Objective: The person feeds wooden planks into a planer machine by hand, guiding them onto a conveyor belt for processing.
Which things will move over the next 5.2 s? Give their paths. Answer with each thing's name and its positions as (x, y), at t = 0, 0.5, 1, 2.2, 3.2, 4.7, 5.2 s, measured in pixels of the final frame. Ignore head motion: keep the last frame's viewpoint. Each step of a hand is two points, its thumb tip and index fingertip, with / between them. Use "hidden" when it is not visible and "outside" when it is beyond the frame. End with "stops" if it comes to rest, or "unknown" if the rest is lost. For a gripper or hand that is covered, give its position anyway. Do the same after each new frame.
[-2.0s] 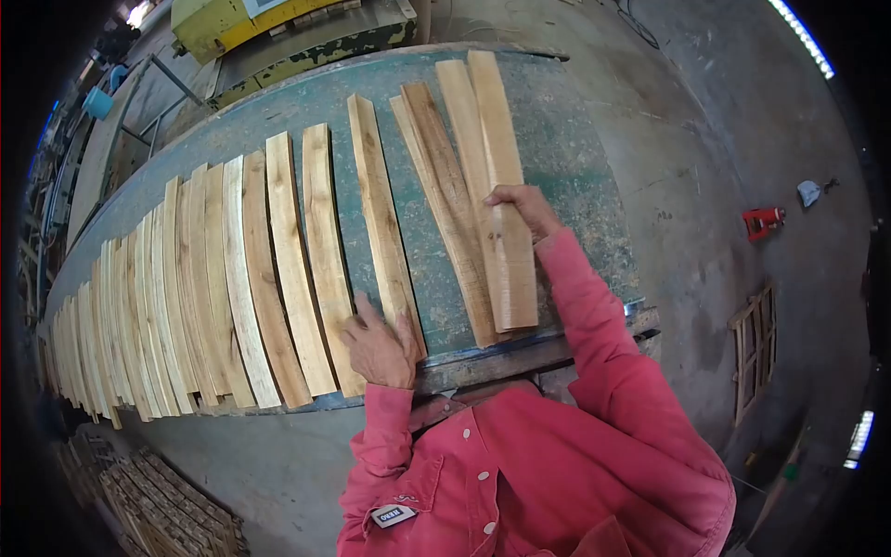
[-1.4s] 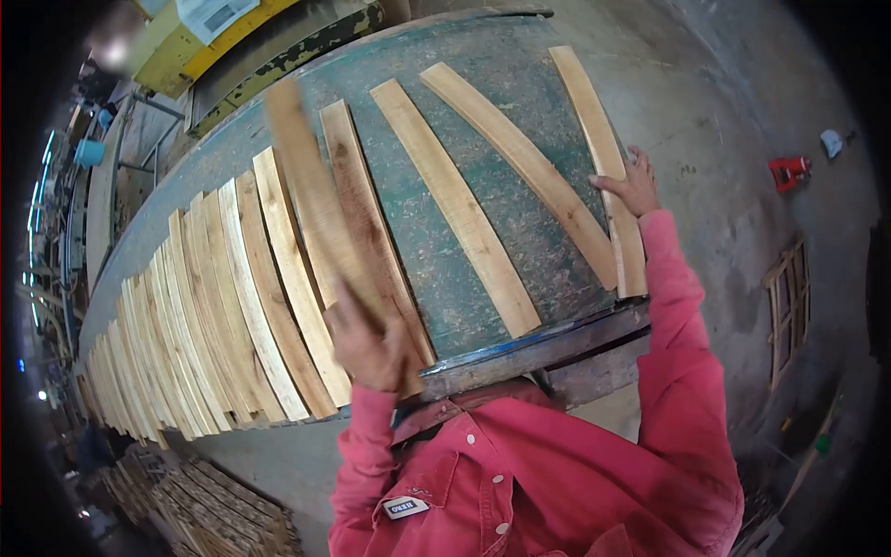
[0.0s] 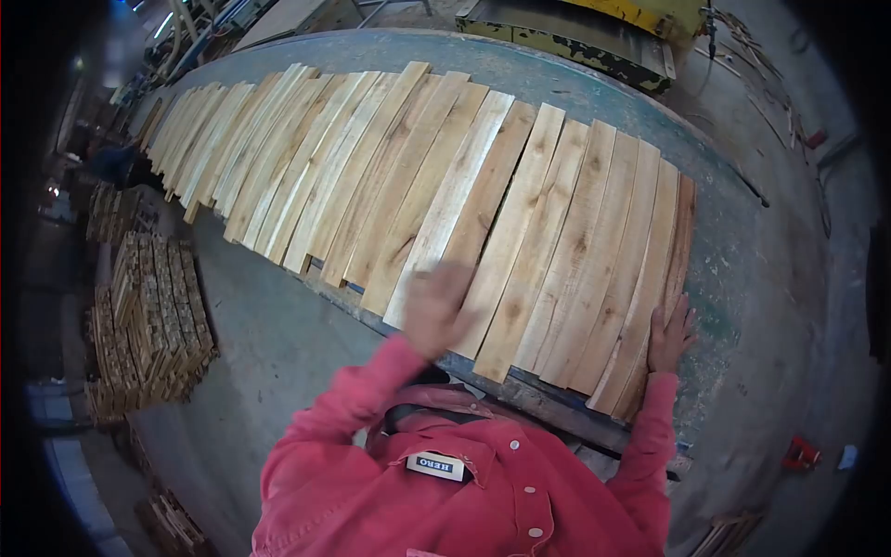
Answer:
batch of wooden planks: (452, 209) (453, 208) (476, 139) (527, 26) (518, 8) hidden hidden
batch of wooden planks: (327, 167) (327, 167) (327, 167) (327, 167) (327, 142) (306, 148) (306, 148)
batch of wooden planks: (626, 278) (636, 277) (636, 277) (636, 277) (604, 288) (513, 185) (525, 180)
pale wooden plank: hidden (358, 153) (390, 102) (397, 109) (397, 109) (415, 120) (423, 107)
left hand: (483, 314)/(473, 270) (390, 326)/(392, 258) (430, 238)/(434, 177) (506, 41)/(507, 27) (280, 177)/(269, 165) (371, 206)/(372, 170) (380, 180)/(375, 158)
right hand: (657, 307)/(684, 294) (441, 355)/(478, 301) (480, 263)/(514, 211) (540, 46)/(552, 35) (650, 293)/(670, 309) (471, 236)/(526, 222) (519, 239)/(563, 230)

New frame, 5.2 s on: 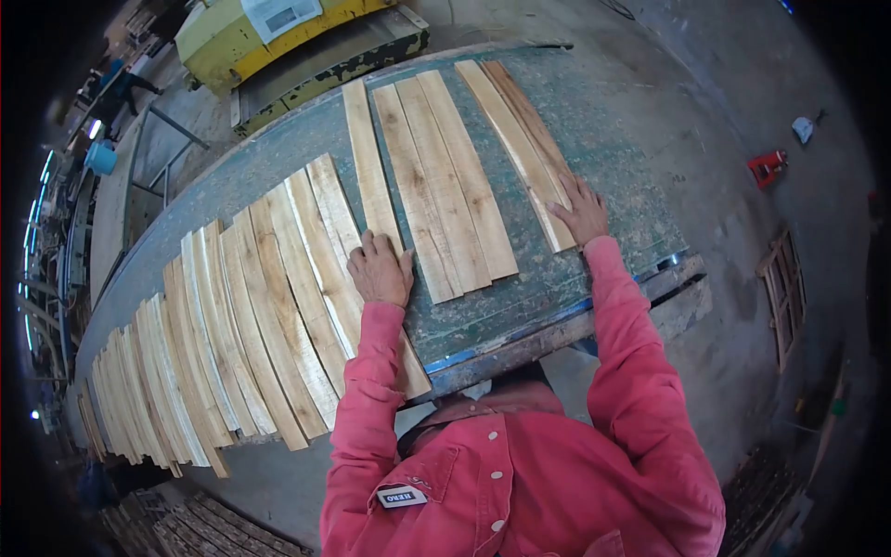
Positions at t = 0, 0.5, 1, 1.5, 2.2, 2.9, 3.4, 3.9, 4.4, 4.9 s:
batch of wooden planks: (299, 292) (299, 292) (299, 292) (315, 295) (304, 308) (265, 261) (266, 226) (251, 125) (252, 107) (224, 100)
batch of wooden planks: (459, 174) (453, 182) (469, 191) (471, 214) (508, 184) stops
pale wooden plank: (369, 170) (380, 185) (391, 190) (379, 244) hidden hidden hidden hidden hidden hidden
left hand: (408, 253)/(385, 239) (406, 262)/(381, 239) (431, 249)/(398, 252) (458, 335)/(420, 321) (362, 427)/(315, 377) (305, 347)/(272, 299) (305, 333)/(281, 280) (270, 198)/(256, 163) (245, 131)/(243, 117) (200, 224)/(197, 203)
right hand: (549, 204)/(564, 174) (568, 203)/(583, 173) (558, 197)/(577, 175) (523, 256)/(546, 213) (406, 413)/(387, 349) (366, 328)/(356, 263) unknown

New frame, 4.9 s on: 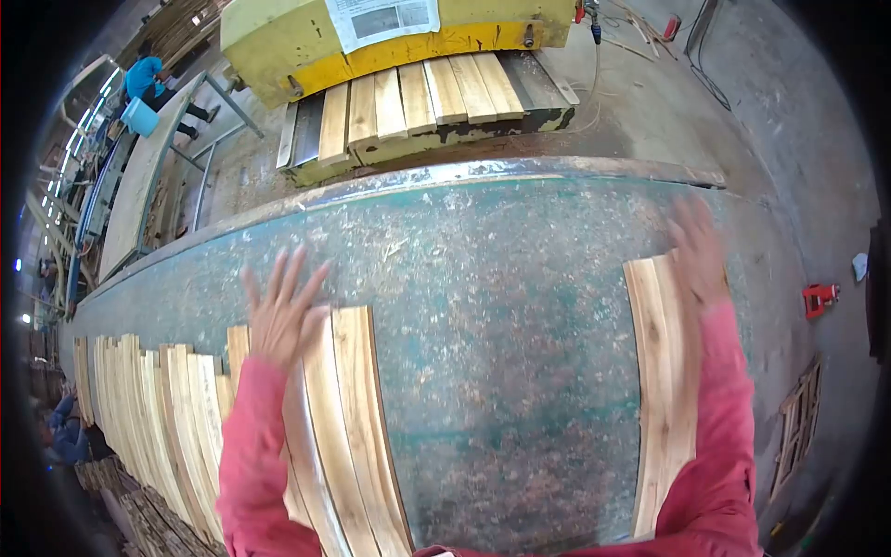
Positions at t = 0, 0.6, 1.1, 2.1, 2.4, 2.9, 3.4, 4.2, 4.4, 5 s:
batch of wooden planks: (664, 376) (604, 422) (434, 527) (425, 424) (390, 247) (366, 130) (352, 121) (296, 114) stops
batch of wooden planks: (202, 432) (230, 445) (238, 443) (238, 443) (238, 443) (238, 443) (238, 443) (238, 443) (254, 447) (268, 446)
left hand: (324, 307)/(321, 264) (324, 526)/(293, 509) outside/(317, 536) (435, 546)/(409, 503) (402, 409)/(372, 336) (349, 217)/(346, 165) (332, 186)/(333, 144) (206, 344)/(186, 314) (175, 460)/(149, 444) (241, 520)/(209, 503)
right hand: (673, 231)/(676, 203) (657, 428)/(693, 405) (539, 528)/(603, 480) (510, 534)/(526, 486) (491, 381)/(499, 307) (421, 181)/(418, 135) (398, 156)/(398, 115) (415, 289)/(436, 228) (479, 413)/(521, 368) outside/(309, 532)

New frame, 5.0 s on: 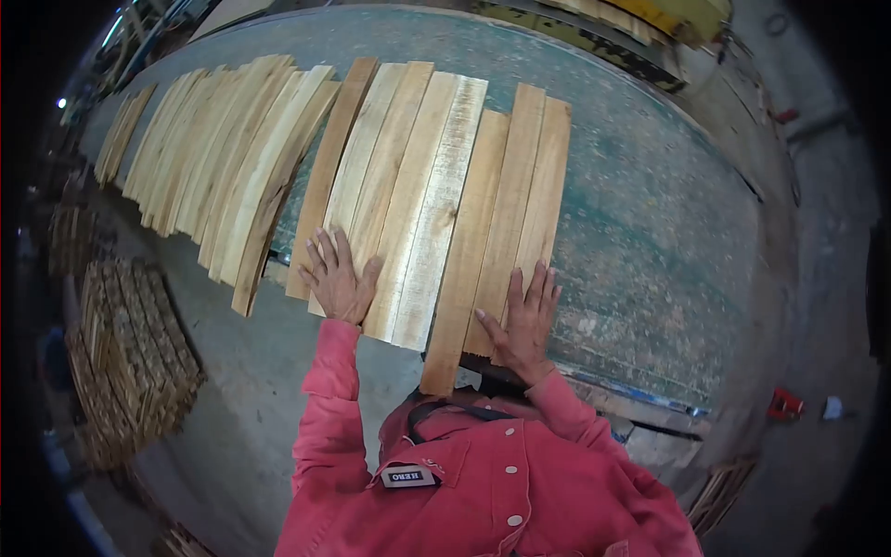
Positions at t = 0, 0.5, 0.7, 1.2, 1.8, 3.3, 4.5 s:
batch of wooden planks: (425, 209) (481, 181) (485, 180) (481, 177) (494, 171) (515, 55) outside
left hand: (379, 258)/(337, 229) (429, 223)/(401, 183) (394, 231)/(368, 195) (385, 230)/(358, 196) (418, 237)/(374, 188) (444, 90)/(418, 53) (253, 135)/(239, 113)
right hand: (482, 312)/(519, 268) (511, 304)/(551, 261) (474, 358)/(510, 301) (486, 334)/(511, 293) (517, 311)/(585, 279) (546, 114)/(593, 98) (582, 143)/(589, 136)

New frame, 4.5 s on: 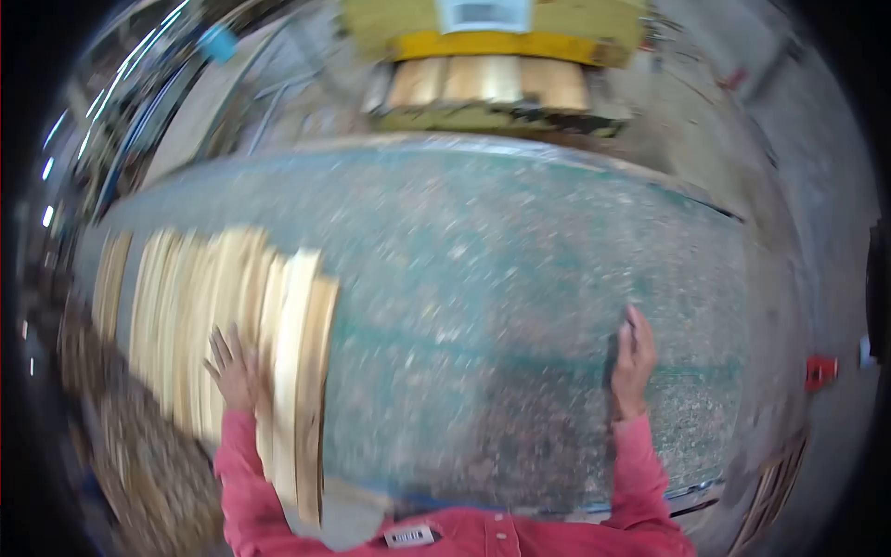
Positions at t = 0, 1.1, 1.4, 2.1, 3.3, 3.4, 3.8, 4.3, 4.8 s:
batch of wooden planks: (271, 355) (289, 357) (369, 332) (389, 321) (389, 238) (395, 204) (415, 99) (383, 73) (383, 73)
batch of wooden planks: (202, 327) (202, 327) (202, 327) (202, 327) (202, 327) (202, 327) (202, 327) (202, 327) (208, 301)
left hand: (256, 351)/(231, 326) (229, 376)/(212, 370) (289, 347)/(263, 338) (423, 460)/(426, 427) (343, 366)/(299, 302) (349, 316)/(309, 255) (369, 145)/(358, 130) (263, 283)/(251, 256) (149, 359)/(139, 358)
right hand: (629, 326)/(633, 309) (311, 444)/(327, 415) (407, 410)/(443, 373) (464, 472)/(493, 425) (444, 375)/(491, 335) (446, 317)/(490, 273) (458, 139)/(484, 123) (370, 305)/(382, 275) (350, 347)/(367, 319)

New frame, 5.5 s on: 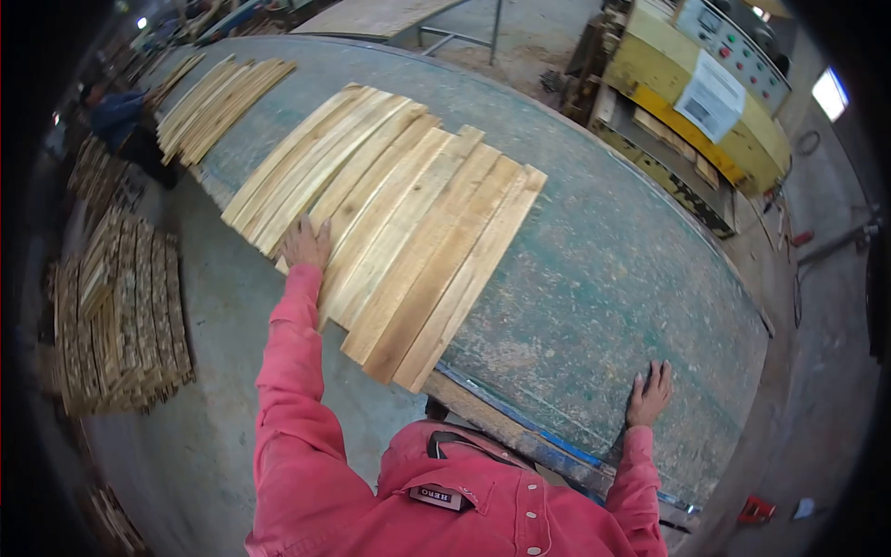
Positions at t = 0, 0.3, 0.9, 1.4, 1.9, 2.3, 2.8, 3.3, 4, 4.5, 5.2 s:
batch of wooden planks: (418, 244) (456, 247) (626, 334) (626, 334) (626, 334) (631, 336) (621, 319) (605, 277) (613, 253) (633, 134) (616, 104)
pale wooden plank with rough edge: (355, 195) (385, 182) (573, 232) (536, 234) (354, 227) (504, 243) (536, 236) (548, 225) (549, 202) (586, 104) hidden
left hand: (329, 223)/(303, 216) (378, 232)/(341, 227) (539, 279)/(521, 257) (493, 296)/(476, 264) (329, 126)/(346, 119) (522, 199)/(556, 185) (485, 300)/(469, 271) (516, 367)/(524, 311) (521, 286)/(487, 253) (577, 135)/(555, 119) (366, 235)/(359, 214)
right hand: (641, 378)/(656, 363) (642, 377)/(656, 363) (673, 396)/(681, 384) (682, 443)/(688, 431) (669, 477)/(671, 468) (653, 426)/(664, 422) (627, 400)/(641, 403) (555, 387)/(619, 369) (590, 347)/(629, 361) (646, 184)/(670, 197) (513, 288)/(523, 279)

